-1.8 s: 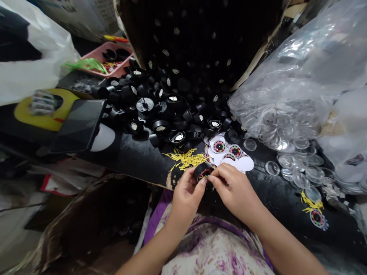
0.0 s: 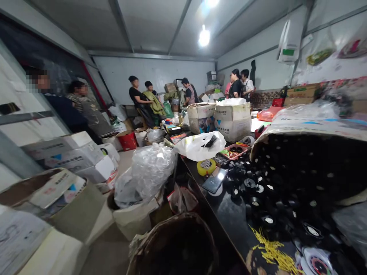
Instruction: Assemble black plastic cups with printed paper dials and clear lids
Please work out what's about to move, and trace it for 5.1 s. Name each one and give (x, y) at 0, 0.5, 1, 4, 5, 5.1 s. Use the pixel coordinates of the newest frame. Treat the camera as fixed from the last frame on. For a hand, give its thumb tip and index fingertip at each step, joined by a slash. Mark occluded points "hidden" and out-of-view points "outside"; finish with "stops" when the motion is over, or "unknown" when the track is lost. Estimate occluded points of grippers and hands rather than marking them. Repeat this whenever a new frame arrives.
black plastic cup: hidden hidden hidden (243, 205) (293, 259) (296, 261)
printed paper dial: hidden hidden hidden outside outside (314, 274)

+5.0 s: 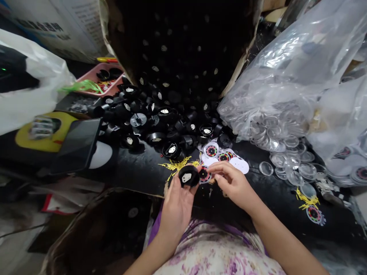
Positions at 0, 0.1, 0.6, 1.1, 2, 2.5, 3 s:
black plastic cup: (189, 176) (190, 178) (199, 179) (189, 193) (185, 183) (193, 179) (190, 184)
printed paper dial: (204, 174) (205, 173) (202, 181) (189, 194) (185, 184) (194, 181) hidden
left hand: (176, 173)/(189, 167) (176, 176)/(188, 168) (197, 182)/(198, 171) (191, 193)/(192, 183) (183, 182)/(184, 174) (194, 183)/(193, 174) (194, 187)/(193, 181)
right hand: (214, 176)/(207, 171) (210, 175)/(208, 165) (206, 173)/(205, 173) (208, 186)/(201, 184) (198, 180)/(199, 182) (198, 183)/(199, 188) (199, 188)/(203, 197)

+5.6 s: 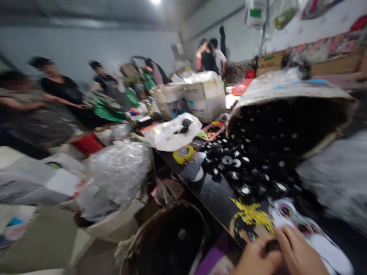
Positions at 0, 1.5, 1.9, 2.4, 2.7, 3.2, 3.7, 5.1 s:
black plastic cup: hidden (242, 208) (265, 216) (265, 220) (276, 229) (270, 247) (257, 225) (267, 225)
printed paper dial: hidden (287, 224) (285, 218) (287, 234) (278, 232) (271, 250) (257, 226) (268, 226)

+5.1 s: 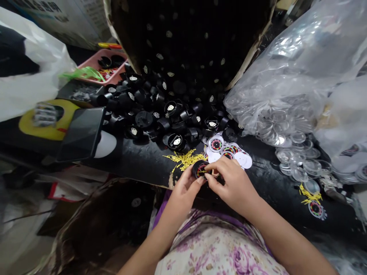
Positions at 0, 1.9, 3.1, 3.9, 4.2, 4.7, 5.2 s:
black plastic cup: (200, 170) (218, 200) hidden hidden hidden hidden hidden
black plastic cup: hidden hidden (131, 113) (202, 170) (202, 163) (210, 169) (193, 181)
printed paper dial: hidden hidden hidden (224, 150) (223, 161) (213, 170) (193, 181)
left hand: (205, 174)/(205, 165) (234, 220)/(230, 175) (143, 115)/(131, 102) (191, 163)/(205, 159) (195, 159)/(203, 156) (208, 172)/(209, 162) (197, 181)/(196, 174)

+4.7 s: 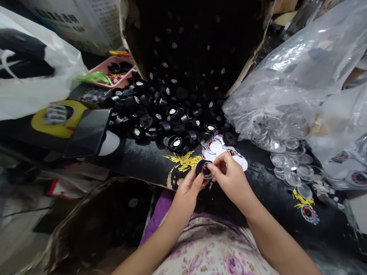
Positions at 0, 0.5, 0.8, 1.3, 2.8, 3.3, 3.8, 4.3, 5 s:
black plastic cup: (205, 170) (188, 181) (181, 175) (185, 174) (197, 176) (211, 178) (205, 182) (197, 186) hidden
printed paper dial: (208, 171) (188, 181) (181, 176) (185, 174) hidden (211, 178) hidden hidden hidden
yellow plastic pointer: hidden hidden hidden (199, 172) hidden (211, 178) hidden hidden hidden
left hand: (202, 172)/(204, 164) (192, 182)/(192, 175) (183, 175)/(185, 169) (184, 173)/(187, 166) (196, 176)/(197, 171) (207, 174)/(203, 168) unknown
right hand: (209, 164)/(215, 167) (207, 173)/(204, 174) (200, 167)/(201, 170) (200, 173)/(203, 176) (202, 175)/(201, 177) (258, 133)/(257, 126) unknown

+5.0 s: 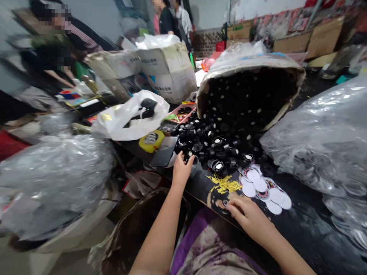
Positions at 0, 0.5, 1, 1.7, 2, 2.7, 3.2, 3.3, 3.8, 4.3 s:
black plastic cup: (187, 158) (213, 185) (233, 190) (240, 193) (240, 208) (216, 191) (213, 190) (213, 196) (225, 197) (235, 193)
printed paper dial: hidden (258, 182) (247, 184) (243, 195) (240, 210) (216, 191) (213, 190) (213, 196) (225, 197) (236, 194)
yellow plastic pointer: hidden hidden hidden hidden hidden hidden (236, 209) (236, 208) (237, 203) (238, 196)
left hand: (191, 154)/(183, 149) (212, 182)/(212, 178) (226, 183)/(234, 183) (238, 193)/(240, 186) (243, 208)/(241, 200) (220, 191)/(220, 186) (214, 189)/(216, 186) (214, 195)/(216, 192) (225, 196)/(227, 191) (238, 196)/(237, 190)
right hand: (224, 202)/(226, 212) (258, 181)/(259, 175) (247, 190)/(249, 194) (243, 190)/(247, 188) (246, 206)/(243, 200) (234, 191)/(235, 194) (245, 201)/(243, 203) (240, 208)/(239, 210) (237, 201)/(238, 203) (241, 196)/(241, 201)

